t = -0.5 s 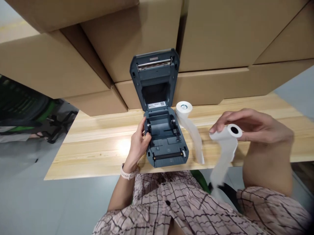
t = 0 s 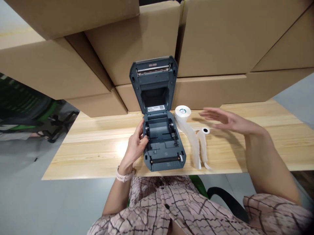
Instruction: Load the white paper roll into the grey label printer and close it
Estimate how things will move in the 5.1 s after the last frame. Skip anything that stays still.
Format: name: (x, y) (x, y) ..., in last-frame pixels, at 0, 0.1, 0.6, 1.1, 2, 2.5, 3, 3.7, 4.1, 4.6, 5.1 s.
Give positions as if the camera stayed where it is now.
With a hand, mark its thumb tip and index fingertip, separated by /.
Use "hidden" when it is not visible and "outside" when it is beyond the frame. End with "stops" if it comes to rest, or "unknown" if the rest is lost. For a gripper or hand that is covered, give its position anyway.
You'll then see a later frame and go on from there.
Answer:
grey label printer: (160, 123) (160, 123) (160, 123) (160, 123) (160, 123) (160, 123) (159, 118) (162, 136) (162, 137) (162, 138) (160, 142)
large white paper roll: (183, 115) (183, 115) (188, 112) (160, 131) stops
right hand: (206, 129)/(197, 112) (198, 123)/(188, 106) (188, 125)/(173, 113) (156, 144)/(157, 131) (160, 167)/(152, 149) (161, 169)/(153, 157) (182, 59)/(158, 69) (176, 153)/(181, 126) (176, 155)/(182, 126) (177, 154)/(180, 128) (166, 166)/(160, 152)

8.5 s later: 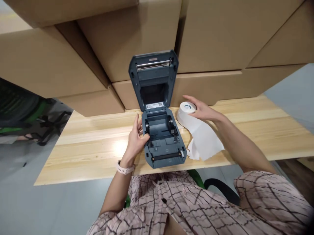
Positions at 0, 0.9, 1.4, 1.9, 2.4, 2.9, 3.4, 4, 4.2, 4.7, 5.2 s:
small white paper roll: hidden hidden (158, 138) (158, 138) (159, 138) (162, 138) (164, 136) (164, 133) stops
left hand: (149, 135)/(138, 113) (151, 134)/(141, 113) (152, 134)/(144, 114) (153, 132)/(145, 116) (153, 132)/(148, 116) (154, 133)/(149, 121) (168, 150)/(168, 132) (166, 150)/(168, 135) (165, 150)/(168, 136) (163, 151)/(170, 141) (166, 163)/(171, 146)

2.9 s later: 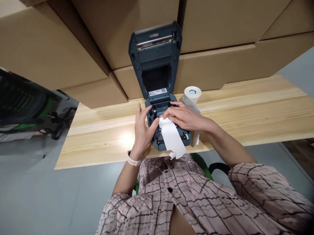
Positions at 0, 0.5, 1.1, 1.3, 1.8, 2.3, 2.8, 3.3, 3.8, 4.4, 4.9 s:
grey label printer: (161, 102) (161, 102) (161, 102) (161, 102) (161, 102) (161, 102) (161, 102) (161, 102) (164, 110) (166, 117) (164, 114)
left hand: (158, 119)/(153, 107) (172, 135)/(172, 117) (170, 135)/(172, 121) (169, 135)/(172, 122) (168, 136)/(174, 126) (170, 147)/(175, 131) (171, 148)/(175, 132) (173, 153)/(178, 133) (150, 161)/(152, 143) (165, 133)/(145, 114) (170, 152)/(176, 152)
right hand: (169, 117)/(164, 121) (169, 117)/(166, 121) (171, 111)/(166, 105) (171, 110)/(166, 103) (173, 110)/(167, 103) (172, 111)/(168, 105) (171, 111)/(168, 105) (191, 54)/(188, 51) unknown

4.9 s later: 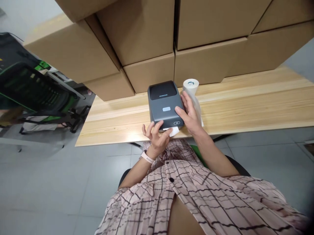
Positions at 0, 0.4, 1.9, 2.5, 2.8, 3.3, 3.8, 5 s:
large white paper roll: (190, 87) (190, 87) (190, 87) (190, 87) (190, 87) (193, 76) (163, 100) (163, 100)
small white paper roll: hidden hidden (164, 107) (208, 97) (202, 101) stops
left hand: (167, 132)/(171, 131) (162, 134)/(160, 127) (156, 106)/(147, 94) (154, 106)/(146, 95) (153, 107)/(146, 93) (153, 108)/(146, 94) (154, 108)/(147, 93) (154, 108)/(152, 96)
right hand: (174, 108)/(181, 90) (167, 113)/(163, 110) (160, 106)/(158, 109) (206, 100)/(203, 92) (206, 97)/(202, 82) (196, 81)/(182, 80) (164, 109)/(162, 100) (166, 122)/(158, 114)

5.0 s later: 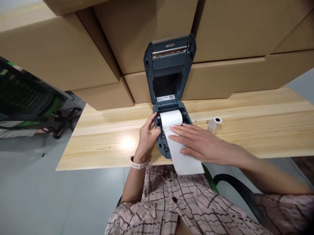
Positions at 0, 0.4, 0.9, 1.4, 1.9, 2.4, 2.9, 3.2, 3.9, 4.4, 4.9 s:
grey label printer: (169, 108) (169, 108) (169, 108) (169, 108) (171, 106) (177, 125) (175, 125) (176, 127) (178, 130) stops
left hand: (160, 127)/(158, 112) (160, 127)/(158, 112) (160, 126)/(157, 112) (179, 150)/(184, 134) (184, 165)/(195, 151) (165, 143)/(150, 124) (172, 140)/(155, 120) (170, 160)/(161, 154) (156, 157)/(159, 158) (172, 155)/(152, 135) (164, 154)/(154, 134)
right hand: (180, 150)/(168, 137) (174, 159)/(167, 144) (175, 159)/(168, 146) (194, 139)/(183, 134) (208, 24)/(179, 38) (198, 142)/(188, 123) (195, 144)/(195, 115) (195, 142)/(194, 115) (180, 144)/(176, 140) (181, 147)/(176, 136) (198, 143)/(195, 124)

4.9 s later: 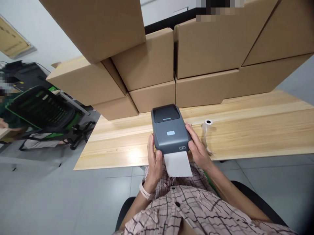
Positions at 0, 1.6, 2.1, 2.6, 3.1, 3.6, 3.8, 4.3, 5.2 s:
grey label printer: (170, 129) (166, 114) stops
large white paper roll: (167, 123) (167, 123) (166, 123) (180, 114) (190, 112) stops
small white paper roll: (208, 124) (208, 124) (208, 124) (208, 124) (208, 124) (208, 124) (208, 124) (179, 125) (166, 131)
left hand: (159, 151)/(152, 136) (160, 128)/(153, 118) (157, 131)/(153, 118) (157, 132)/(154, 117) unknown
right hand: (188, 141)/(185, 126) (165, 91)/(171, 69) (162, 131)/(154, 115) (183, 125)/(165, 100) (187, 117)/(185, 99) (196, 99)/(191, 92) (210, 122)/(204, 113) (184, 128)/(173, 124) (167, 139)/(162, 133)

